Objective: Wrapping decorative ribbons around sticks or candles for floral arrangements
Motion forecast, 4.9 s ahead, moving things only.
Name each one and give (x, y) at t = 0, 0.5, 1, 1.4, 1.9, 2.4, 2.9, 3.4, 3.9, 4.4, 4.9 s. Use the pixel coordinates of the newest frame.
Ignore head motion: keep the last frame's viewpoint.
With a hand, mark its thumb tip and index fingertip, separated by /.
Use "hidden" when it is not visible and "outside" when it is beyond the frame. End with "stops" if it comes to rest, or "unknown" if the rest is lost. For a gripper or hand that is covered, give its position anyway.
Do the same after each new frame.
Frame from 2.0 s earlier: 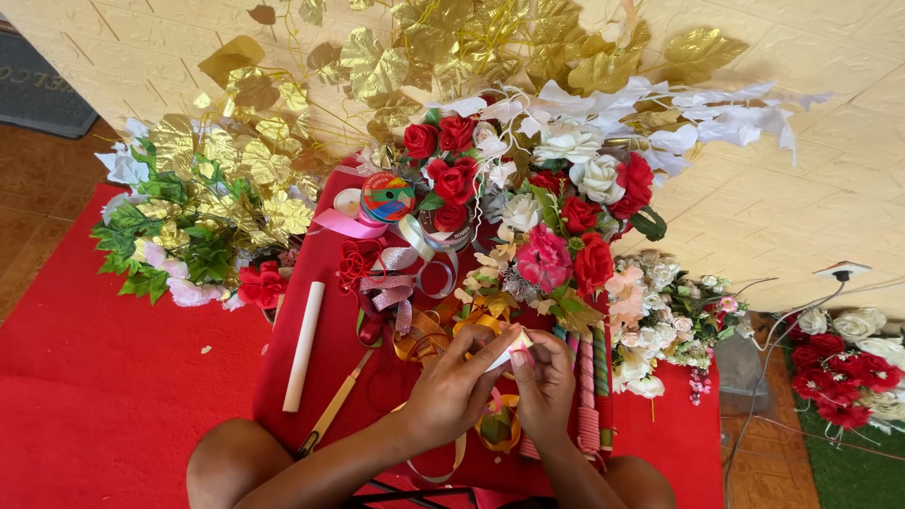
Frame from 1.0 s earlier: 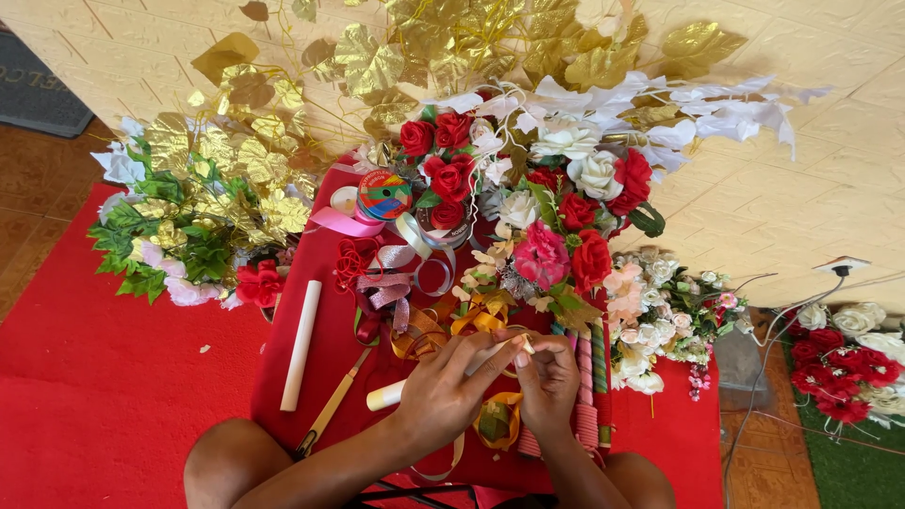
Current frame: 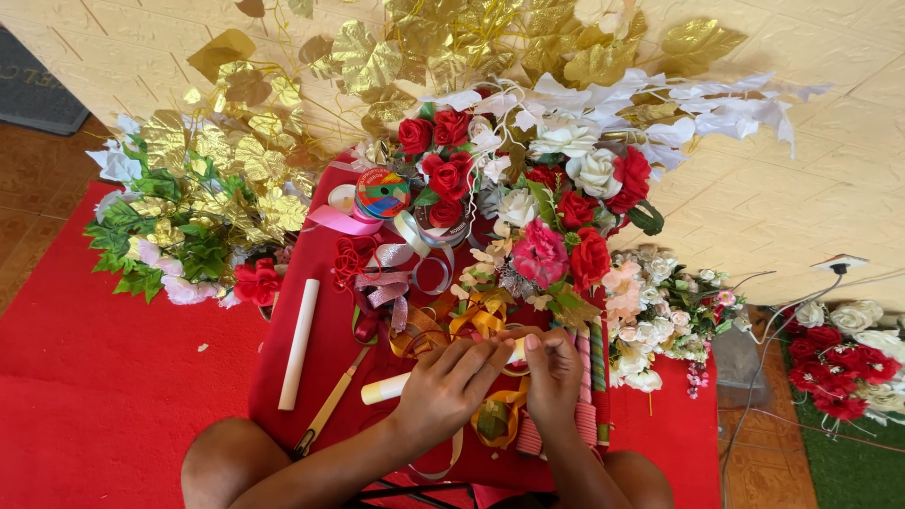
white paper tube: (445, 370) (471, 353) (474, 348) (463, 364) (456, 347) (446, 362) (442, 357) (416, 435) outside outside outside
pink ribbon strip: hidden (507, 341) (502, 346) (500, 342) (498, 334) (486, 337) (477, 335) (425, 398) outside outside outside
left hand: (489, 356)/(509, 341) (490, 355)/(492, 317) (494, 353)/(492, 318) (481, 340)/(491, 316) (459, 329)/(474, 305) (469, 342)/(474, 308) (456, 329)/(469, 313) (412, 406)/(422, 387) outside/(425, 502) outside outside
right hand: (527, 339)/(527, 355) (507, 345)/(518, 332) (512, 346)/(508, 346) (510, 347)/(506, 350) (511, 344)/(510, 356) (503, 344)/(504, 355) (499, 350)/(511, 310) outside/(427, 468) outside outside outside

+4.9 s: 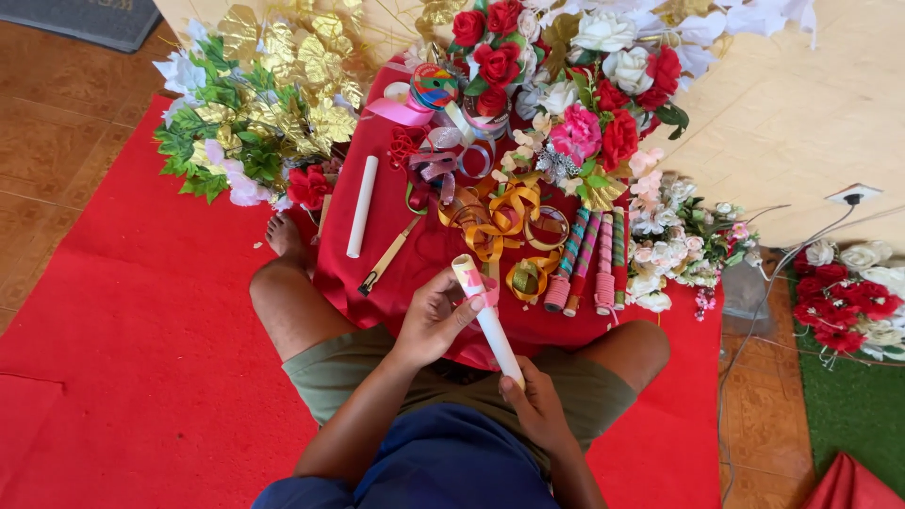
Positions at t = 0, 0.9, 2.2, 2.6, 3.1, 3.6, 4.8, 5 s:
white paper tube: (489, 322) (483, 317) (476, 316) (471, 316) (470, 316) (469, 321) (501, 347) (508, 352)
pink ribbon strip: (481, 290) (463, 285) (466, 284) (451, 278) (463, 283) (461, 285) (485, 315) (491, 319)
left hand: (481, 302)/(486, 287) (459, 300)/(464, 282) (482, 305)/(440, 266) (480, 300)/(454, 269) (478, 301)/(457, 261) (471, 301)/(458, 264) (478, 325)/(465, 281) (486, 330)/(474, 288)
right hand: (505, 379)/(497, 378) (527, 358)/(513, 345) (502, 357)/(475, 357) (482, 354)/(465, 370) (484, 356)/(463, 364) (501, 361)/(479, 371) (514, 336)/(535, 308) (502, 333)/(506, 305)

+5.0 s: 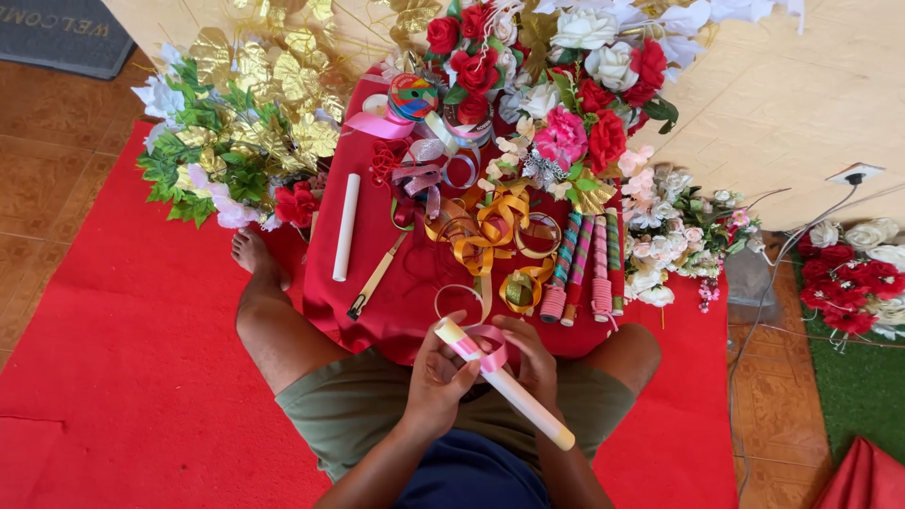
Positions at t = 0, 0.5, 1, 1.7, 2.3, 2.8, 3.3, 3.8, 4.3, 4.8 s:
white paper tube: (505, 383) (507, 381) (499, 369) (484, 333) (499, 349) (507, 381) (503, 387) (465, 338) (479, 353) (516, 400)
pink ribbon strip: (485, 348) (487, 358) (478, 365) (483, 378) (520, 376) (535, 376) (499, 374) (473, 352) (490, 361) (519, 397)
left hand: (480, 362)/(466, 315) (477, 368)/(475, 348) (471, 366)/(464, 346) (450, 338)/(441, 315) (469, 354)/(459, 331) (481, 376)/(473, 354) (468, 387)/(461, 361) (431, 343)/(421, 321) (449, 359)/(442, 340) (491, 458)/(496, 453)
right hand: (498, 361)/(501, 332) (499, 352)/(496, 330) (470, 363)/(474, 341) (495, 409)/(479, 413) (568, 409)/(537, 393) (594, 378)/(583, 362) (515, 359)/(512, 353) (482, 378)/(482, 402) (522, 381)/(524, 404) (559, 375)/(531, 362)

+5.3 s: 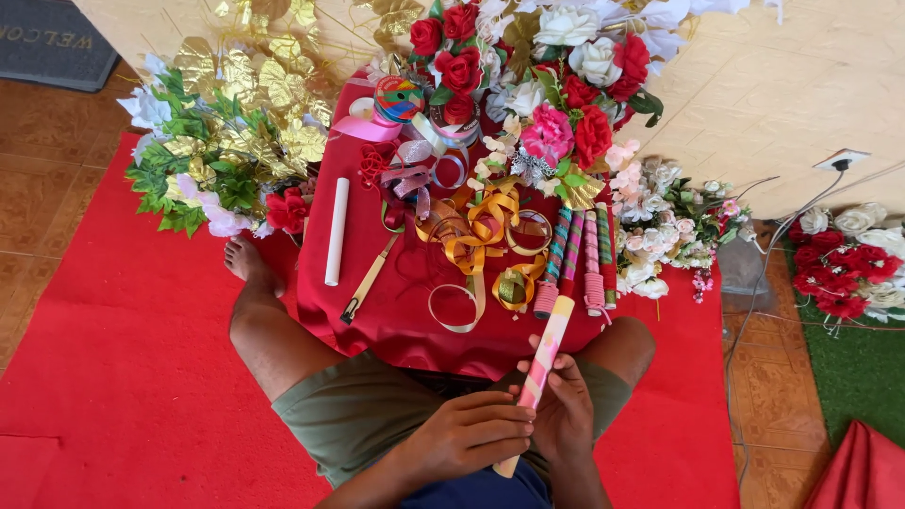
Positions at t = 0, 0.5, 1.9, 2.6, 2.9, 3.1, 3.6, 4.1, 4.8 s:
white paper tube: (534, 385) (518, 388) (485, 362) (484, 359) (485, 362) (483, 368) (491, 385) (481, 399) (452, 340)
pink ribbon strip: (534, 385) (516, 395) (487, 370) (490, 369) (491, 371) (489, 377) (495, 396) (486, 408) (462, 345)
left hand: (526, 443)/(530, 441) (477, 377)/(474, 344) (483, 357)/(483, 337) (490, 362)/(483, 349) (488, 365)/(484, 354) (485, 370)/(479, 354) (484, 372)/(489, 353) (465, 388)/(477, 369) (422, 331)/(424, 321)
right hand: (552, 376)/(554, 367) (521, 384)/(529, 378) (483, 384)/(501, 347) (485, 381)/(492, 350) (490, 387)/(493, 354) (489, 390)/(485, 359) (492, 396)/(483, 366) (482, 409)/(468, 388) (530, 370)/(519, 345)

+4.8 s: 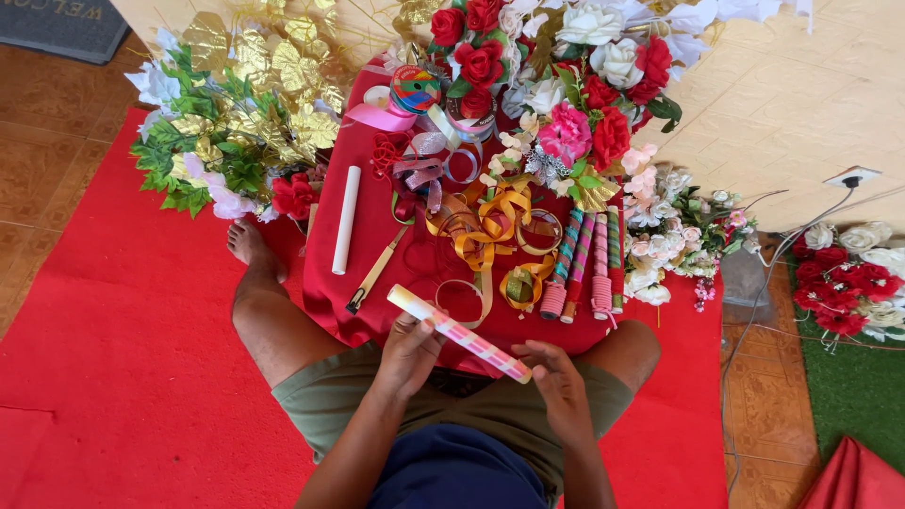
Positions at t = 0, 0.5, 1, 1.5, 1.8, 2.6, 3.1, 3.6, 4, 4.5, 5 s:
white paper tube: (460, 334) (448, 342) (449, 375) (458, 417) (496, 359) (511, 333) (437, 309) (422, 323) (441, 316) (453, 308) (455, 312)
pink ribbon strip: (470, 339) (460, 345) (464, 375) (471, 408) (505, 359) (519, 329) (430, 301) (413, 317) (435, 306) (447, 298) (450, 302)
left hand: (430, 323)/(433, 313) (413, 345)/(416, 320) (433, 395)/(430, 363) (434, 428)/(446, 423) (424, 339)/(431, 316) (476, 360)/(482, 337) (462, 343)/(466, 321) (459, 351)/(459, 333) (470, 346)/(471, 332) (478, 347)/(476, 330) (459, 317)/(464, 306)
right hand: (537, 368)/(527, 343) (522, 370)/(523, 348) (522, 369)/(490, 370) (519, 375)/(500, 384) (573, 355)/(553, 349) (606, 322)/(581, 285) (490, 361)/(460, 359) (480, 365)/(460, 368) (488, 366)/(472, 363) (496, 353)/(476, 371) (497, 356)/(470, 379)

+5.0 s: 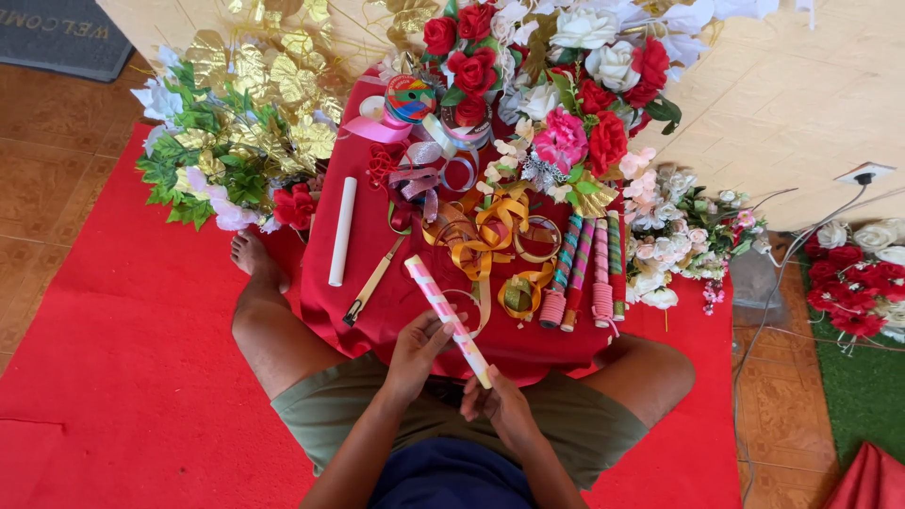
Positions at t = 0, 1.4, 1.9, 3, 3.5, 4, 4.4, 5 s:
white paper tube: (450, 322) (448, 357) (470, 328) (471, 290) (470, 206) (420, 177) (474, 230) (496, 244)
pink ribbon strip: (444, 312) (441, 351) (465, 323) (464, 285) (466, 197) (416, 169) (476, 219) (502, 235)
left hand: (452, 328)/(458, 316) (398, 327)/(392, 319) (429, 295)/(423, 281) (430, 260)/(433, 245) (474, 207)/(494, 187) (427, 172)/(437, 167) (484, 219)/(494, 221) (498, 247)/(508, 253)
right hand: (494, 366)/(467, 390) (490, 390)/(473, 378) (513, 362)/(513, 395) (504, 311)/(486, 320) (495, 240)/(473, 236) (542, 187)/(537, 168) (501, 215)/(500, 189) (509, 222)/(507, 207)

